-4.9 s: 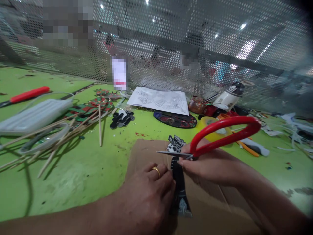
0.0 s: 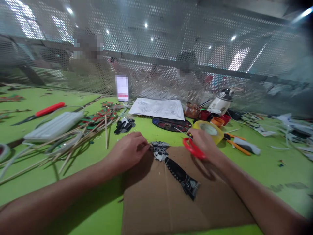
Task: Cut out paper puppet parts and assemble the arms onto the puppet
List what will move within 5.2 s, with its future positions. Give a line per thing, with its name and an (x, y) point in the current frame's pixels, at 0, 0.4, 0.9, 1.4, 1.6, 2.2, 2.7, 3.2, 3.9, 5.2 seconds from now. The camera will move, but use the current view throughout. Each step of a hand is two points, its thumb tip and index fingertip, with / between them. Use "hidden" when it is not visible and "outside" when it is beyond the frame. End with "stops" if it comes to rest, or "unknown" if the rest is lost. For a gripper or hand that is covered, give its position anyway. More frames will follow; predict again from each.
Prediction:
black and white paper puppet: (173, 168) (175, 169) (173, 169) (174, 165) (173, 159) (160, 175) (157, 166) (162, 159) (161, 153) (158, 146)
scissors with red and yellow handles: hidden (189, 146) (186, 149) (196, 139) (213, 121) (213, 134) stops
left hand: (149, 145)/(147, 148) (152, 147)/(153, 143) (161, 150)/(164, 138) (157, 147)/(161, 142) (157, 144)/(155, 143) (153, 146)/(158, 141) (152, 122)/(155, 126) (164, 151)/(160, 149) (165, 150)/(162, 152) (161, 140)/(158, 142)

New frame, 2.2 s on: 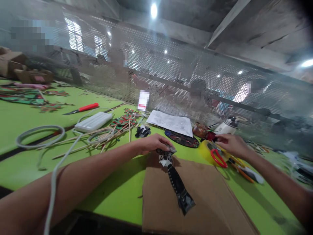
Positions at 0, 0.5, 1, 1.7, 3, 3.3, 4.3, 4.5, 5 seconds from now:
black and white paper puppet: (175, 178) (174, 168) (179, 164) (176, 160) (175, 153) (175, 151) (176, 149) stops
left hand: (171, 152)/(175, 149) (175, 132)/(175, 136) (182, 157)/(177, 156) (183, 156)/(178, 158) (179, 148)/(175, 150) (181, 150)/(178, 152) (183, 156)/(181, 161) stops
right hand: (215, 144)/(212, 141) (175, 168)/(174, 175) (178, 164)/(181, 174) (174, 173)/(171, 172) (181, 155)/(177, 175) (177, 160)/(175, 173) (179, 158)/(174, 171) (178, 159)/(173, 171) (178, 160)/(173, 170)

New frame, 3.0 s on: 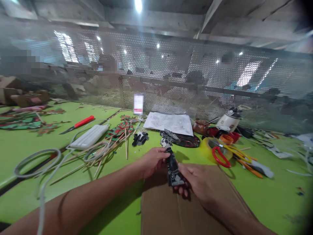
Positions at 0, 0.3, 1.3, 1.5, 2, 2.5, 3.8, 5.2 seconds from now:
black and white paper puppet: (172, 161) (172, 158) (173, 155) (173, 154) (174, 154) (174, 148) (171, 142) (155, 133)
left hand: (174, 155)/(172, 157) (176, 157)/(175, 158) (179, 163)/(179, 168) (180, 164)/(179, 170) (180, 165)/(179, 169) (179, 158)/(176, 160) (178, 160)/(173, 155) (163, 146)/(160, 143)
right hand: (177, 164)/(175, 184) (173, 169)/(175, 181) (175, 167)/(173, 178) (174, 169)/(172, 179) (174, 169)/(172, 177) (175, 166)/(173, 175) (175, 174)/(173, 185) (219, 154)/(212, 147)

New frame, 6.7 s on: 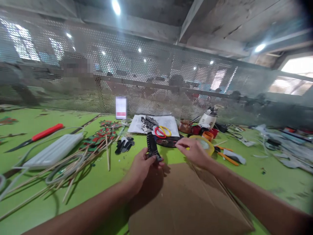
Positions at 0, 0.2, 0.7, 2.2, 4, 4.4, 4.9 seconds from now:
black and white paper puppet: (152, 142) (158, 146) (167, 151) (163, 151) (166, 150) (164, 148) (162, 149)
left hand: (160, 156)/(158, 153) (166, 161)/(165, 158) (173, 171)/(176, 164) (171, 163)/(167, 168) (163, 172)/(164, 169) (162, 169)/(164, 165) (162, 167)/(164, 163)
right hand: (177, 145)/(175, 149) (176, 154)/(174, 159) (170, 169)/(171, 174) (173, 169)/(171, 172) (142, 139)/(143, 135) (145, 135)/(145, 131) unknown

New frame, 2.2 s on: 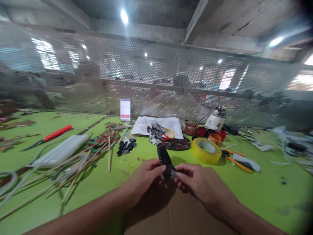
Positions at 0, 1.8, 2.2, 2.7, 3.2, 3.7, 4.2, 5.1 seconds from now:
black and white paper puppet: (163, 154) (166, 153) (164, 150) (162, 151) (160, 149) (160, 153) (169, 176) (167, 168)
left hand: (170, 168)/(167, 173) (162, 176)/(163, 174) (162, 173)/(164, 169) (162, 171)/(164, 167) (162, 167)/(163, 161) (164, 165)/(166, 164) (165, 180)/(167, 182) (174, 181)/(171, 191)
right hand: (173, 174)/(171, 177) (144, 140)/(145, 137) (146, 136)/(147, 132) unknown

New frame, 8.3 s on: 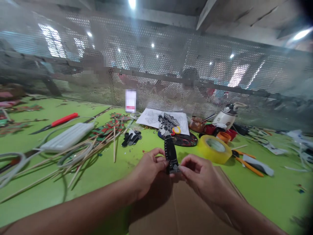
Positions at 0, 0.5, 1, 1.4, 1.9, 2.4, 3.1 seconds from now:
black and white paper puppet: (170, 147) (178, 154) (175, 151) (181, 157) (177, 160) (177, 161) (177, 164)
left hand: (180, 162)/(169, 157) (184, 171)/(176, 166) (183, 173)/(175, 162) (183, 183)/(178, 171) (183, 164)/(183, 167) (177, 176)/(176, 159) (181, 173)/(178, 167)
right hand: (179, 167)/(182, 170) (185, 162)/(186, 163) (181, 164)/(184, 166) (185, 157)/(187, 159) (183, 162)/(185, 164) (181, 165)/(184, 167) (182, 170)/(183, 174)

